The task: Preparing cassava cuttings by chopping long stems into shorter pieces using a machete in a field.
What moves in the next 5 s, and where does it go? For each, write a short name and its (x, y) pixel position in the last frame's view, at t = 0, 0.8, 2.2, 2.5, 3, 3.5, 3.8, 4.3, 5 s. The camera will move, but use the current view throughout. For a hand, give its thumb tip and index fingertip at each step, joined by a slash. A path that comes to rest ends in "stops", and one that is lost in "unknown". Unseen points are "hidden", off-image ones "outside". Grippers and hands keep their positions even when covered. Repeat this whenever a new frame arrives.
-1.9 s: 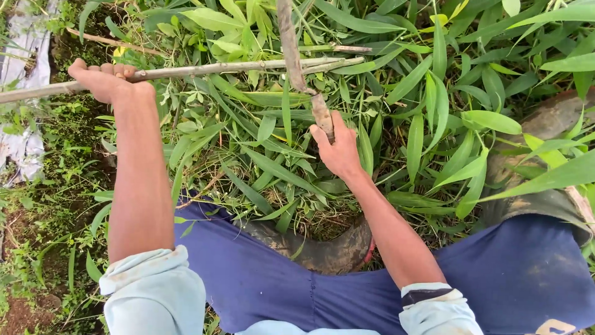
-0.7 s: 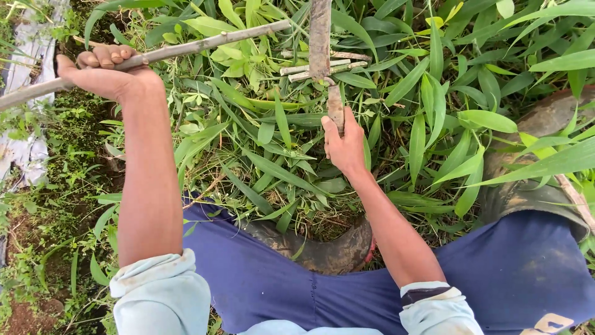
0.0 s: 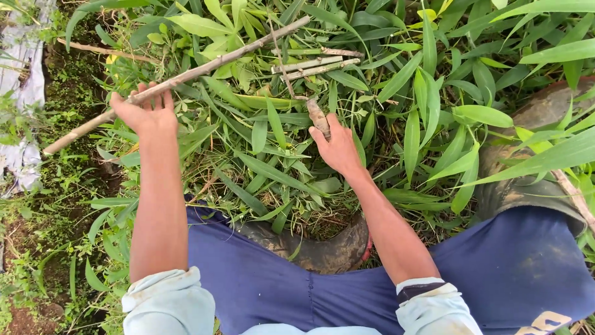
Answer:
machete with wooden handle: (289, 84) (286, 82) (279, 82) (282, 82) (308, 65) (298, 79) (296, 79) (284, 82) (295, 72)
long cassava stem: (178, 81) (188, 62) (137, 50) (135, 45) (161, 51) (227, 65) (232, 65) (240, 69) (241, 61)
left hand: (116, 90)/(132, 88) (140, 66)/(150, 60) (146, 52)/(139, 48) (135, 39)/(130, 41) (153, 44)/(147, 42) (184, 58)/(181, 56) (163, 66)/(164, 64) (172, 65)/(172, 63) (172, 67)/(166, 61)
right hand: (312, 129)/(322, 133) (312, 131)/(320, 130) (303, 129)/(309, 133) (303, 134)/(307, 137) (317, 119)/(321, 121) (317, 127)/(325, 130) (317, 127)/(324, 128) (308, 130)/(316, 132) (315, 125)/(319, 127)

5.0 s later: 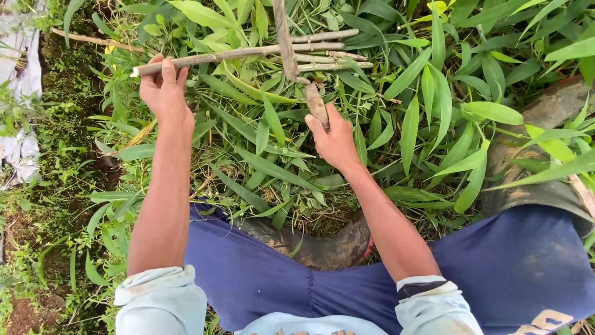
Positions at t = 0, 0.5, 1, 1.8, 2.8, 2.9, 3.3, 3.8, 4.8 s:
machete with wooden handle: (290, 65) (286, 75) (305, 60) (287, 51) (285, 48) (275, 59) (277, 72) (271, 82) (266, 84)
long cassava stem: (237, 54) (204, 43) (197, 37) (253, 42) (252, 52) (252, 52) (252, 56) (237, 64) hidden
left hand: (167, 61)/(160, 55) (168, 47)/(160, 37) (153, 48)/(149, 45) (210, 52)/(205, 50) (215, 63)/(207, 57) (217, 66)/(208, 58) (215, 65)/(207, 62) (214, 65)/(202, 57) outside
right hand: (311, 119)/(316, 121) (307, 126)/(313, 129) (317, 118)/(316, 117) (307, 109)/(317, 106) (302, 105)/(308, 98) (301, 110)/(307, 105) (303, 123)/(308, 125) (297, 121)/(306, 121) (295, 131)/(298, 136)

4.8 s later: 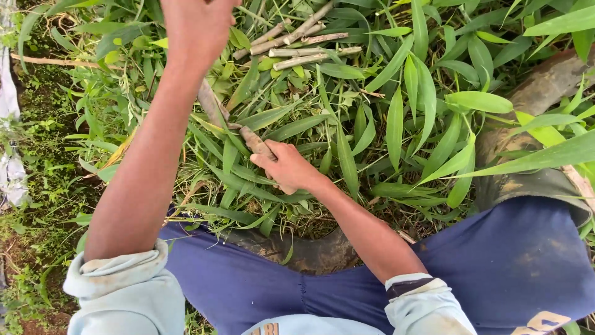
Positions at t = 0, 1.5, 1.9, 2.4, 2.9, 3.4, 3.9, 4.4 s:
machete with wooden handle: (218, 114) (210, 110) (212, 127) (193, 132) stops
bunch of short cassava cuttings: (297, 45) (278, 20) (224, 36) (195, 66) (211, 59) (236, 64) (248, 60) (239, 79)
left hand: outside (283, 36)/(274, 3) (244, 18)/(233, 16) (194, 56)/(215, 53) (218, 62)/(214, 55) (220, 94)/(212, 59) (223, 106)/(205, 53) (256, 186)/(242, 173)
right hand: (259, 154)/(266, 158) (249, 169)/(264, 160) (253, 169)/(264, 163) (265, 147)/(269, 149) (266, 91)/(266, 69) (272, 81)/(281, 71) (266, 64)/(279, 77) (230, 103)/(223, 85)

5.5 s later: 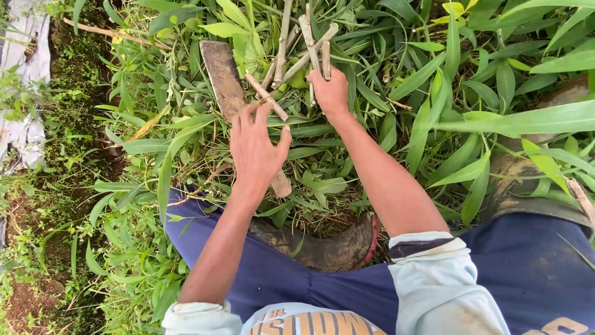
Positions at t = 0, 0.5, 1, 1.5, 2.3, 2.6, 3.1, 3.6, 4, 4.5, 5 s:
bunch of short cassava cuttings: (302, 56) (309, 52) (315, 60) (318, 58) (307, 41) (314, 60) (311, 79) (310, 79) (309, 78) (311, 81) (316, 88)
left hand: (284, 126)/(270, 103) (267, 100)/(257, 63) (294, 63)/(275, 42) (303, 76)/(286, 58) (287, 26)/(266, 16) (311, 58)/(302, 40) (303, 74)/(289, 68) (313, 75)/(304, 65) (306, 76)/(290, 61) (300, 90)/(297, 82) (301, 95)/(300, 90)
right hand: (312, 74)/(315, 82) (319, 75)/(321, 79) (324, 82)/(323, 78) (324, 86)/(325, 88) (335, 82)/(334, 72) (327, 83)/(326, 65) (327, 86)/(337, 75) (311, 90)/(312, 90) (304, 97)/(310, 95) (306, 99)/(329, 82) (310, 96)/(320, 91)

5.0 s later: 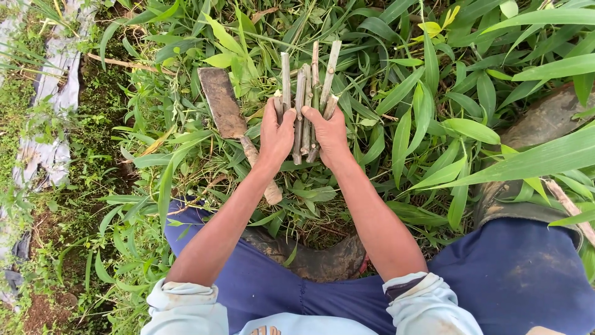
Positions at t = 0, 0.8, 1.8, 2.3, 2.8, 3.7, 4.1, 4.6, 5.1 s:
bunch of short cassava cuttings: (305, 102) (299, 114) (290, 124) (290, 126) (297, 116) (276, 130) (263, 132) (239, 104) (259, 84)
left hand: (290, 109)/(289, 104) (293, 96)/(285, 78) (293, 85)/(256, 59) (290, 87)/(259, 63) (277, 107)/(240, 77) (226, 179)/(200, 160) (250, 179)/(225, 157) (266, 167)/(245, 140) (236, 167)/(218, 145)
right hand: (299, 110)/(309, 105) (296, 119)/(294, 115) (290, 129)/(280, 124) (291, 130)/(279, 126) (293, 123)/(293, 119) (287, 131)/(286, 122) (279, 141)/(281, 126) (290, 113)/(292, 89) (285, 108)/(293, 71)

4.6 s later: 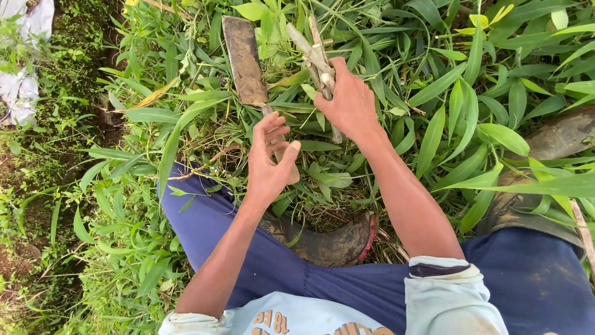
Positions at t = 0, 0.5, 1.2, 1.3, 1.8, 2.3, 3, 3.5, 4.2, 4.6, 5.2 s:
bunch of short cassava cuttings: (322, 73) (340, 55) (379, 70) (379, 70) (379, 70) (379, 70) (379, 70) (379, 70) (373, 67) (371, 67) (381, 58)
short greenish cassava cutting: hidden hidden hidden (423, 66) (437, 35) (345, 49) (344, 48) (358, 44) hidden hidden hidden
left hand: (295, 147)/(277, 115) (263, 142)/(249, 115) (267, 145)/(253, 116) (266, 144)/(252, 115) (308, 124)/(309, 108) (347, 63)/(348, 48) (345, 61)/(346, 48) (345, 56)/(341, 34) (308, 58)/(299, 50) (319, 64)/(313, 54) (340, 55)/(319, 48)
right hand: (324, 95)/(331, 69) (317, 88)/(334, 50) (419, 73)/(432, 75) (424, 72)/(440, 73) (441, 49)/(461, 51) (348, 75)/(347, 65) (338, 73)/(344, 66) (358, 65)/(360, 62) (361, 76)/(365, 70) (340, 84)/(347, 82) (341, 77)/(340, 63)

